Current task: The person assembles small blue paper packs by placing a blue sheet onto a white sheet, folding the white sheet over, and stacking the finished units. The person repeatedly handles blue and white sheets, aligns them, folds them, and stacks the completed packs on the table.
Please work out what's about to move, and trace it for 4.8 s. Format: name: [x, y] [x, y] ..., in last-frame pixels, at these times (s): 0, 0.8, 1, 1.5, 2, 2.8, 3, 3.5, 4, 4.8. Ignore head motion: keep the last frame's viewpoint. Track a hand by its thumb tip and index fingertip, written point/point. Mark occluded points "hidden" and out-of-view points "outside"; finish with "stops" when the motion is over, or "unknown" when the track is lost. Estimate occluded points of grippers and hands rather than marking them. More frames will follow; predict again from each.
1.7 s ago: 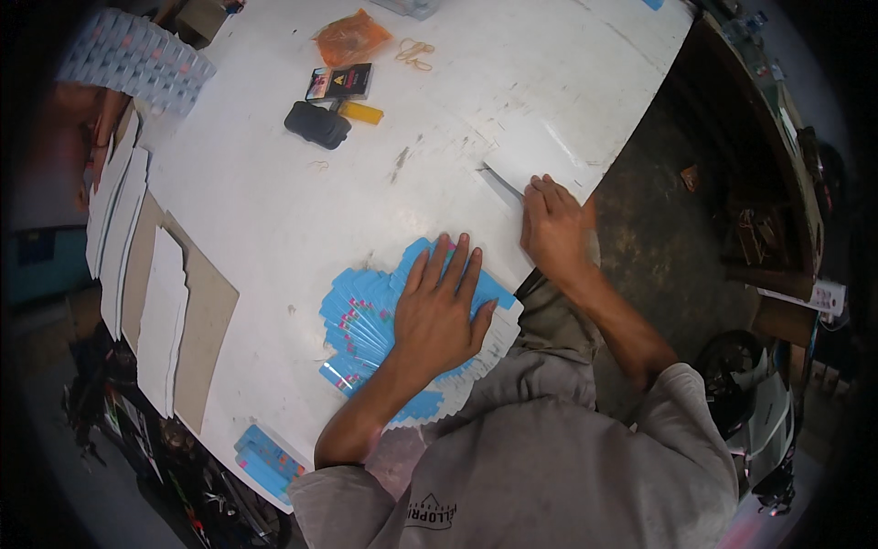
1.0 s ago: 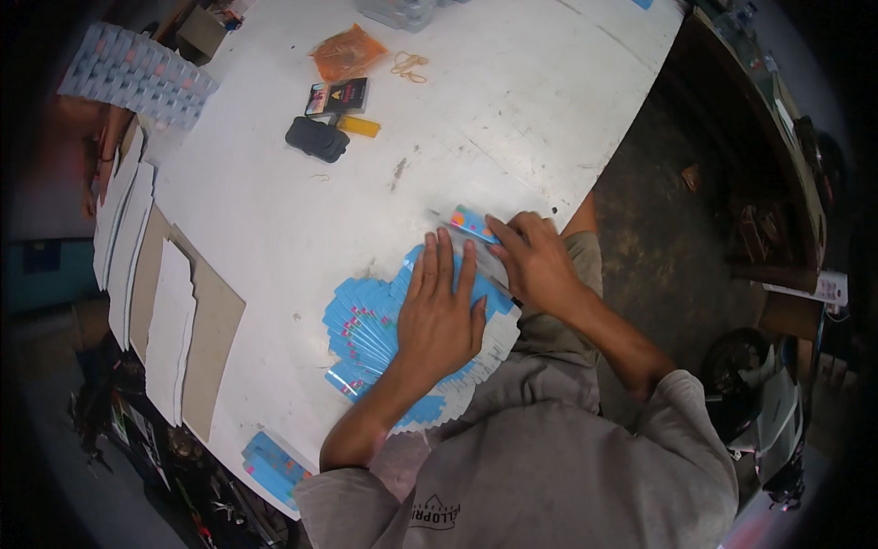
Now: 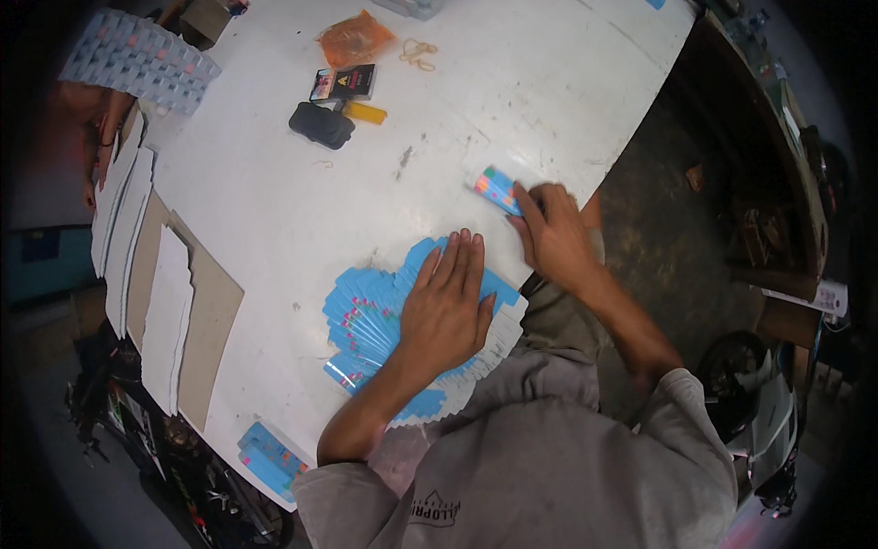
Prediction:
stack of folded blue paper packs: [409, 329] [401, 334] [407, 336] [412, 337] [410, 331] [411, 330] [392, 313] [378, 281] [418, 304] [421, 310]
left hand: [490, 294]/[477, 238] [388, 284]/[386, 250] [388, 278]/[391, 242] [440, 321]/[380, 274] [476, 324]/[404, 286] [378, 383]/[354, 394] [410, 330]/[371, 341] [401, 337]/[345, 314] [447, 339]/[379, 282] [330, 294]/[373, 288]
right hand: [519, 207]/[518, 182] [427, 369]/[402, 265] [433, 366]/[412, 276] [444, 328]/[410, 263] [432, 314]/[401, 253] [420, 328]/[397, 257] [400, 319]/[384, 261] [423, 260]/[399, 217] [441, 335]/[402, 255] [394, 380]/[356, 314]

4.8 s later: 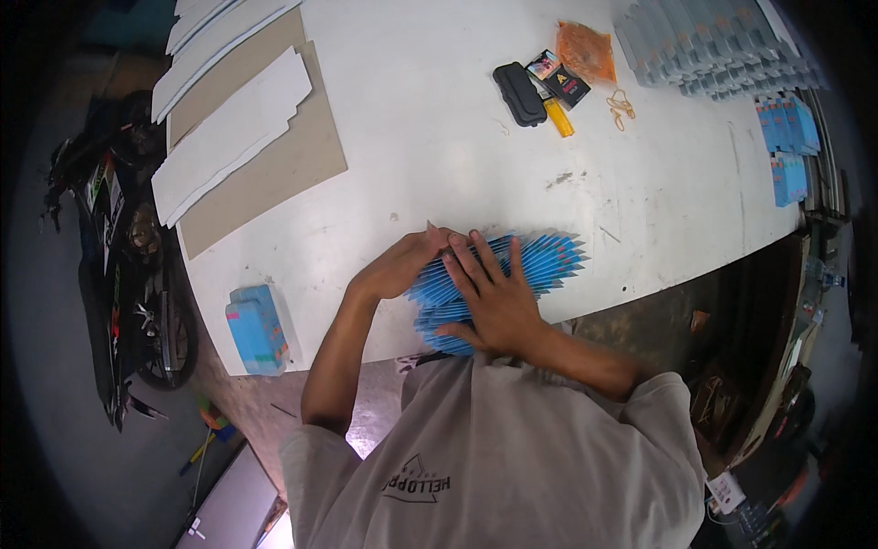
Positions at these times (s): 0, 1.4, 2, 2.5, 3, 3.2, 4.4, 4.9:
stack of folded blue paper packs: [487, 285] [469, 290] [478, 295] [479, 298] [478, 291] [480, 290] [486, 318] [482, 274]
left hand: [443, 233]/[461, 243] [429, 294]/[416, 217] [442, 328]/[414, 250] [453, 341]/[415, 262] [453, 293]/[415, 240] [440, 241]/[438, 233] [455, 348]/[436, 284] [457, 301]/[430, 237]
right hand: [439, 327]/[443, 258] [542, 283]/[522, 211] [548, 308]/[523, 229] [547, 322]/[526, 249] [523, 278]/[521, 222] [504, 231]/[500, 211] [529, 345]/[515, 279] [512, 295]/[510, 238]

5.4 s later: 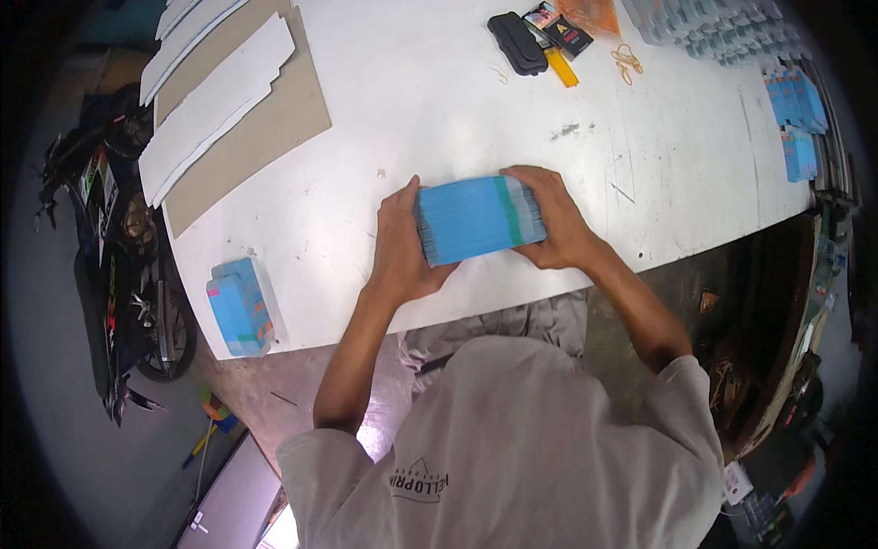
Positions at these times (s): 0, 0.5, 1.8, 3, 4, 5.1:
stack of folded blue paper packs: [479, 218] [476, 218] [488, 208] [479, 215] [512, 205] [502, 202]
left hand: [455, 253]/[414, 176] [455, 245]/[453, 183] [472, 236]/[466, 198] [460, 228]/[455, 186] [478, 215]/[473, 184] [475, 238]/[479, 182]
right hand: [512, 240]/[505, 171] [503, 240]/[481, 169] [521, 246]/[494, 216] [509, 249]/[488, 223] [541, 257]/[533, 219] [477, 309]/[489, 174]

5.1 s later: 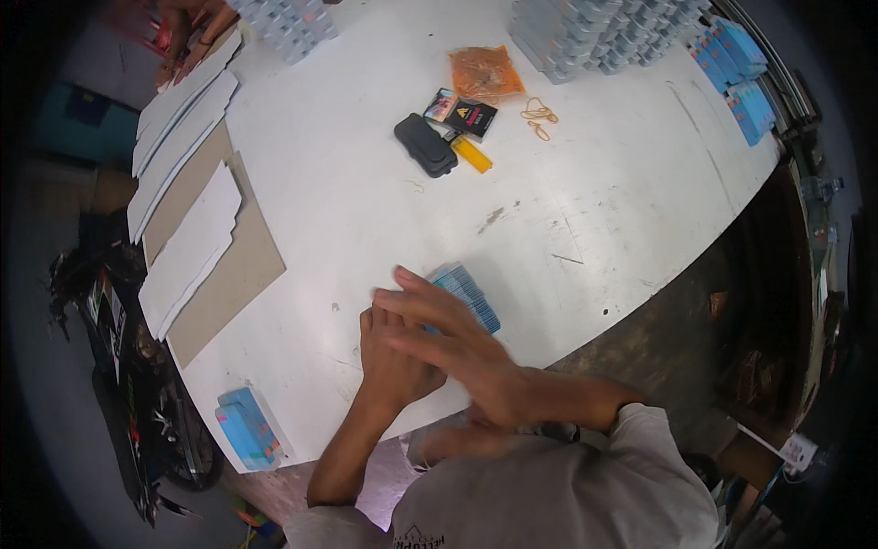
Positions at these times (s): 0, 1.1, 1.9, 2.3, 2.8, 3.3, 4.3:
stack of folded blue paper packs: [453, 305] [442, 316] [399, 325] [423, 333] [389, 322] [386, 306] [439, 307]
yellow rubber band: hidden [535, 113] [482, 311] [445, 369] hidden hidden hidden
left hand: [437, 343]/[424, 294] [442, 346]/[415, 295] [429, 359]/[390, 307] [444, 372]/[401, 315] [384, 344]/[373, 301] [409, 322]/[381, 291] [458, 350]/[410, 281]
right hand: [414, 425]/[386, 315] [540, 118]/[537, 110] [480, 331]/[478, 293] [446, 391]/[418, 268] [449, 379]/[437, 291] [468, 356]/[476, 290] [460, 350]/[458, 221]

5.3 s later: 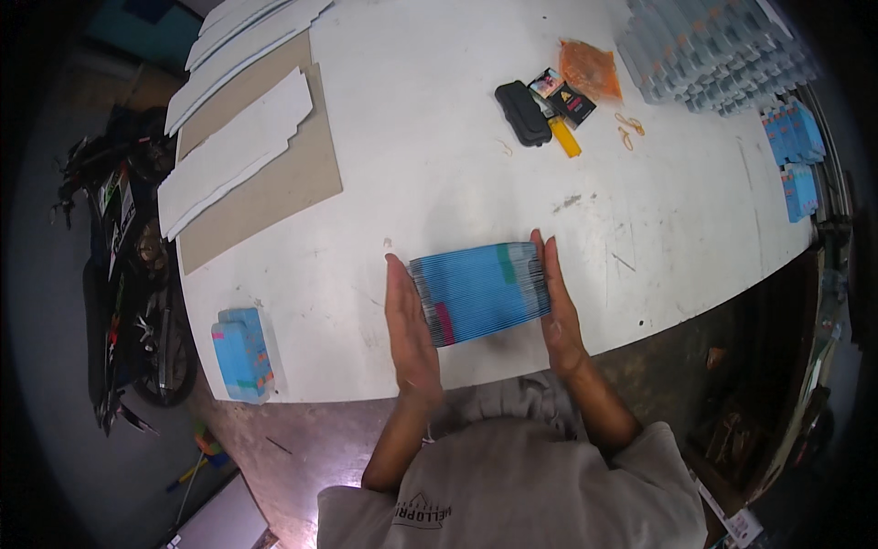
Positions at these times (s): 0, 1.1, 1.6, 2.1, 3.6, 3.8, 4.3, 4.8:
stack of folded blue paper packs: [480, 291] [528, 289] [439, 288] [276, 345] [270, 369] stops
brown cardboard sheet: [258, 173] [258, 173] [258, 173] [258, 173] [357, 180] [364, 184] [363, 207] [469, 238]
fanned row of white sheets: [235, 152] [235, 152] [235, 152] [235, 152] [304, 157] [311, 158] [323, 175] [497, 201]
left hand: [431, 345]/[398, 259] [543, 352]/[480, 265] [468, 326]/[390, 276] [330, 343]/[255, 346] [362, 272]/[346, 265] [353, 269]/[339, 264] [333, 277]/[319, 279] [398, 296]/[372, 273]
right hand: [541, 330]/[552, 234] [579, 322]/[534, 265] [507, 300]/[449, 260] [392, 272]/[380, 218] [376, 84]/[409, 77] [390, 91]/[420, 89] [407, 106]/[434, 126] [585, 298]/[587, 304]

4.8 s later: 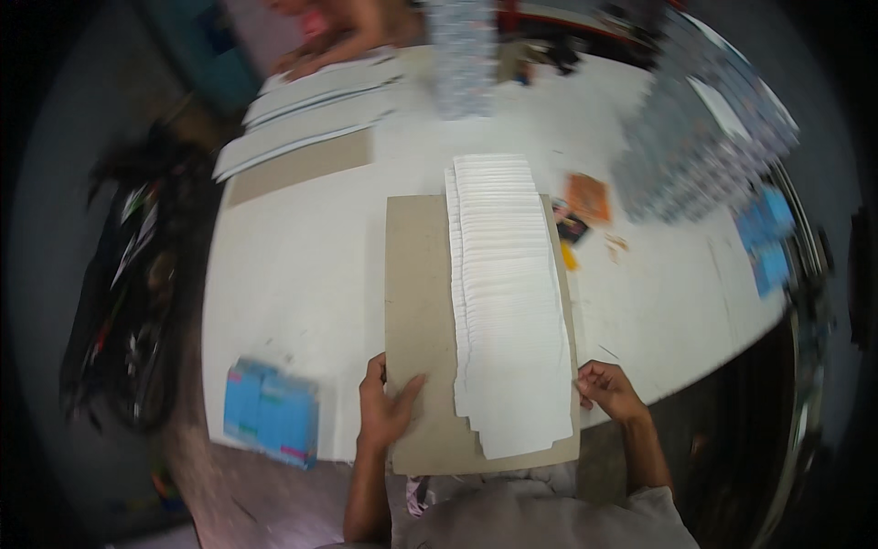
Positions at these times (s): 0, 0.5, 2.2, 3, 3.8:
stack of folded blue paper packs: [288, 421] [288, 421] [288, 421] [289, 413] [357, 405]
brown cardboard sheet: [479, 336] [597, 364] [757, 156] hidden hidden
fanned row of white sheets: [508, 305] [635, 376] [652, 348] stops
left hand: [420, 376]/[398, 355] [573, 342]/[570, 313] [540, 300]/[522, 235] [312, 432]/[267, 424] [354, 440]/[329, 426]
right hand: [575, 382]/[576, 388] [598, 457]/[596, 453] [762, 285]/[762, 263] unknown

